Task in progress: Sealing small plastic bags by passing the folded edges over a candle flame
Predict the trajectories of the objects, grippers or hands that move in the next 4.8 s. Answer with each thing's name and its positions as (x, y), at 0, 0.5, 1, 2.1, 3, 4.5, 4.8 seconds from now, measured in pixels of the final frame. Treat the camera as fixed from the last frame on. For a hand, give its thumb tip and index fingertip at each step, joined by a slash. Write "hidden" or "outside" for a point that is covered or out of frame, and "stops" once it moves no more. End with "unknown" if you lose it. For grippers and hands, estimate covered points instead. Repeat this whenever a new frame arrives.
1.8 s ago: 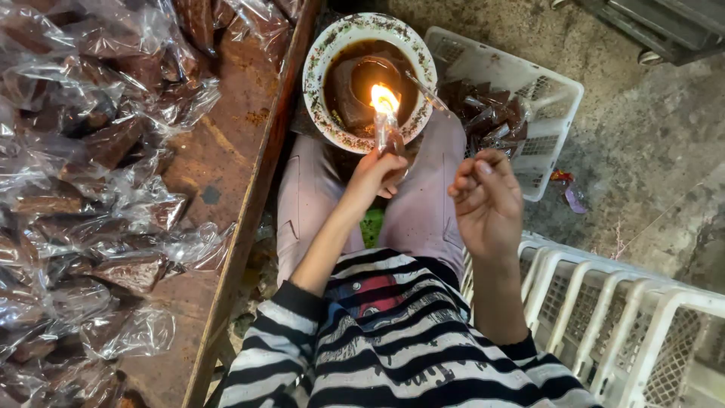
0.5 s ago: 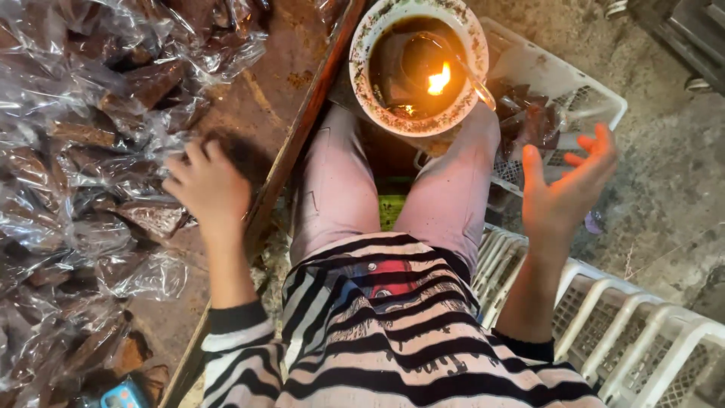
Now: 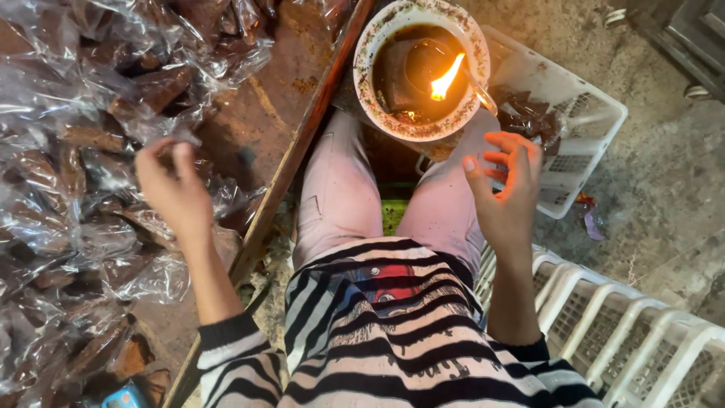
clear bag with brown wedge: (176, 145) (330, 176) (388, 180) (411, 206) (364, 189) (427, 188) (477, 147)
left hand: (185, 141)/(174, 139) (305, 168)/(269, 142) (380, 194)/(365, 161) (395, 195)/(388, 192) (322, 140)/(328, 135) (433, 210)/(448, 156) (387, 192)/(409, 147)
right hand: (464, 158)/(488, 137) (344, 207)/(347, 158) (475, 162)/(442, 142) (536, 139)/(511, 167) (411, 206)/(420, 220) (447, 164)/(461, 163) (470, 161)/(498, 139)

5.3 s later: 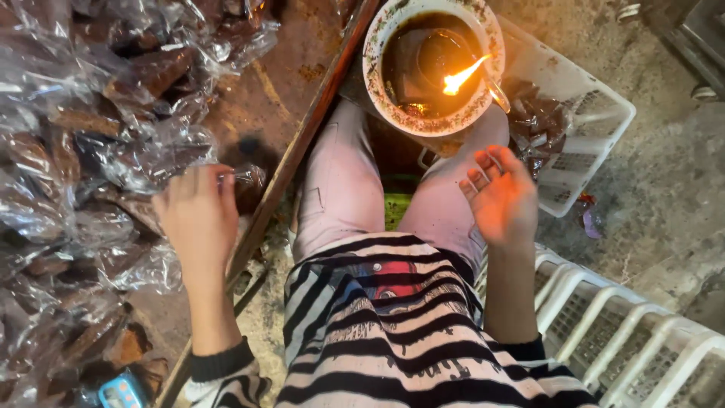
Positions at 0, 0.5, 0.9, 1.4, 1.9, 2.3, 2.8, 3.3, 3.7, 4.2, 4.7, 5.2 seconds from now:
clear bag with brown wedge: (232, 181) (405, 178) (418, 182) (383, 181) (368, 185) (422, 213) (443, 117) (422, 172) (426, 179) hidden hidden hidden
clear bag with brown wedge: hidden hidden hidden hidden hidden hidden (188, 99) (188, 99) (188, 99) (188, 99) (300, 154) (416, 165)
left hand: (234, 180)/(229, 175) (351, 164)/(350, 136) (390, 176)/(392, 167) (356, 162)/(344, 171) (318, 135)/(320, 159) (434, 240)/(430, 197) (459, 150)/(446, 152) (447, 178)/(425, 140) (406, 202)/(438, 155) (179, 146)/(116, 120) (280, 122)/(290, 139) (388, 162)/(391, 145)
right hand: (511, 152)/(494, 152) (404, 189)/(424, 166) (472, 164)/(470, 187) (446, 181)/(476, 138) (401, 227)/(407, 189) (431, 193)/(433, 188) (526, 172)/(522, 166) (435, 174)/(438, 191) (401, 199)/(432, 165) (555, 144)/(613, 122) (361, 216)/(396, 149) (464, 160)/(480, 155)

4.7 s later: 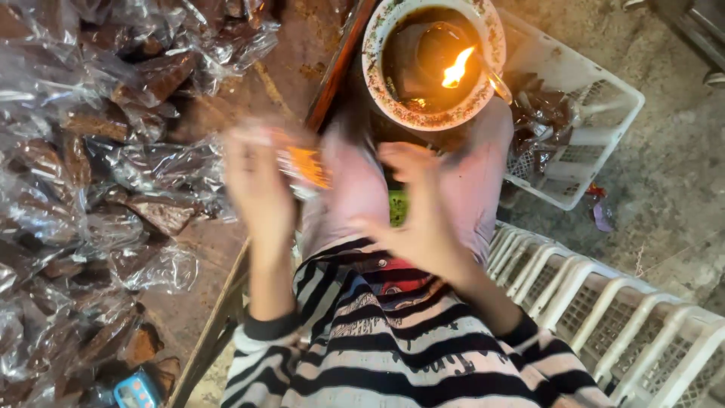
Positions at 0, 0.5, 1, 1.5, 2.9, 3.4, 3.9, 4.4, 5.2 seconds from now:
clear bag with brown wedge: (289, 159) (405, 166) (397, 182) (376, 185) (410, 174) (531, 120) hidden hidden hidden
clear bag with brown wedge: (164, 168) (164, 168) (164, 168) (164, 168) (164, 168) (164, 168) (287, 135) (430, 154) (405, 189)
left hand: (268, 128)/(278, 145) (376, 163)/(379, 147) (354, 158)/(343, 172) (332, 139)/(325, 166) (401, 176)/(426, 145) (219, 181)/(225, 134) (276, 128)/(269, 130) (409, 181)/(401, 158) (369, 165)/(381, 167)
right hand: (352, 218)/(384, 151) (450, 159)/(467, 153) (462, 160)/(475, 143) (420, 193)/(419, 205) (423, 170)/(426, 191) (527, 143)/(596, 114) (390, 187)/(417, 142) (440, 172)/(514, 129) (443, 175)/(487, 118)

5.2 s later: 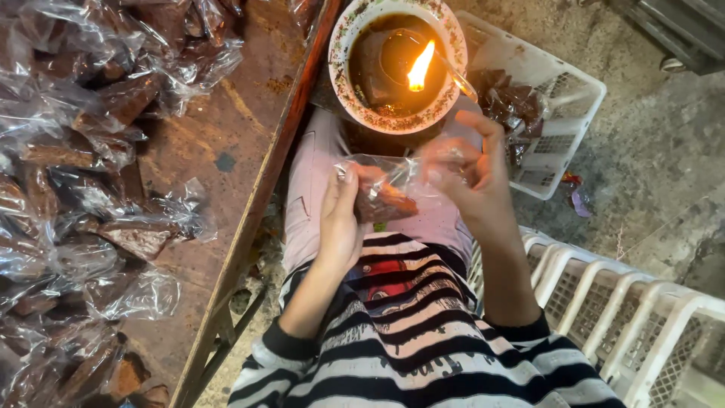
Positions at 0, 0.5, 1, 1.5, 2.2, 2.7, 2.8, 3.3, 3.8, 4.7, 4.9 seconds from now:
clear bag with brown wedge: (385, 190) (359, 189) (412, 169) (421, 154) (398, 177) hidden hidden hidden hidden hidden hidden
clear bag with brown wedge: (59, 153) (59, 153) (59, 153) (59, 153) (59, 153) (44, 149) (45, 152) (317, 178) (377, 180) (362, 191) (364, 189)
left hand: (350, 169)/(362, 170) (320, 144)/(301, 131) (421, 193)/(407, 171) (431, 191)/(426, 182) (383, 192)/(408, 150) (58, 140)/outside (81, 150)/(42, 148) (338, 201)/(299, 180) (368, 192)/(355, 152) (315, 171)/(336, 158) (315, 170)/(339, 156)
right hand: (423, 174)/(461, 115) (399, 191)/(392, 211) (505, 155)/(511, 141) (444, 155)/(450, 135) (400, 187)/(417, 145) (523, 135)/(555, 115) (511, 135)/(539, 116) (338, 203)/(360, 120) (482, 160)/(438, 120) (405, 206)/(420, 201) (417, 200)/(443, 141)

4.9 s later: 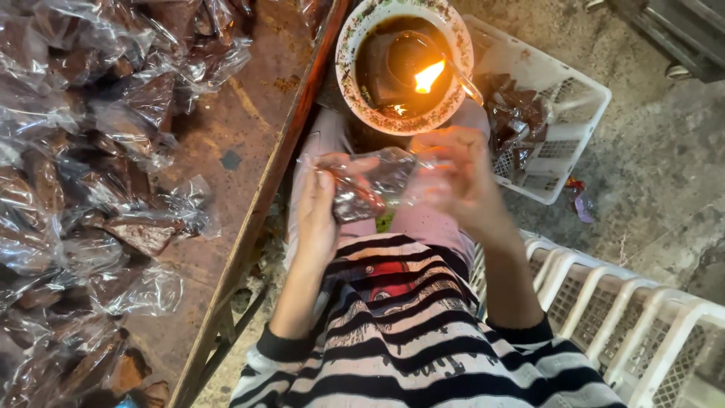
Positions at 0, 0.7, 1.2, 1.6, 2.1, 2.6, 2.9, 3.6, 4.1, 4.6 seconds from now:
clear bag with brown wedge: (368, 187) (357, 199) (411, 150) (412, 144) (399, 174) (516, 113) hidden hidden hidden hidden
clear bag with brown wedge: (149, 100) (149, 100) (149, 100) (149, 100) (149, 100) (149, 100) (137, 127) (173, 129) stops
clear bag with brown wedge: (131, 136) (131, 136) (131, 136) (131, 136) (131, 136) (168, 145) (188, 150) (233, 161) (343, 151) (372, 194)
left hand: (320, 167)/(343, 154) (312, 153)/(306, 169) (427, 185)/(419, 170) (426, 163)/(420, 166) (401, 186)/(409, 151) (157, 124)/(89, 115) (112, 138)/(127, 147) (195, 143)/(205, 146) (339, 163)/(329, 138) (361, 187)/(356, 180)
right hand: (421, 199)/(448, 141) (394, 207)/(391, 223) (530, 154)/(538, 148) (454, 165)/(463, 145) (404, 169)/(414, 190) (498, 139)/(558, 111) (427, 161)/(453, 131) (258, 218)/(267, 129) (364, 164)/(380, 129) (395, 183)/(393, 180)

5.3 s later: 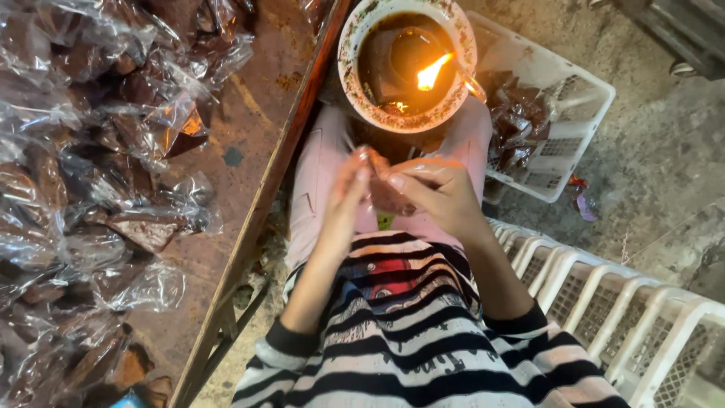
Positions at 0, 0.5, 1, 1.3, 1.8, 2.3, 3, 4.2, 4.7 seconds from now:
clear bag with brown wedge: (181, 127) (181, 127) (181, 127) (181, 127) (181, 127) (181, 127) (179, 113) (373, 177) (413, 174)
clear bag with brown wedge: (383, 187) (373, 190) (399, 188) (422, 140) (430, 153) (408, 163) hidden hidden hidden
left hand: (365, 171)/(369, 155) (353, 162)/(351, 173) (411, 202)/(388, 169) (433, 170)/(425, 150) (436, 182)/(436, 181) (389, 178)/(417, 143) (192, 112)/(192, 121) (366, 147)/(347, 163) (424, 193)/(416, 157)
right hand: (390, 182)/(388, 180) (390, 186)/(412, 146) (407, 188)/(420, 176) (499, 149)/(505, 141) (435, 153)/(441, 138) (395, 176)/(417, 147) (426, 151)/(442, 128) (396, 182)/(404, 197) (431, 161)/(432, 156)

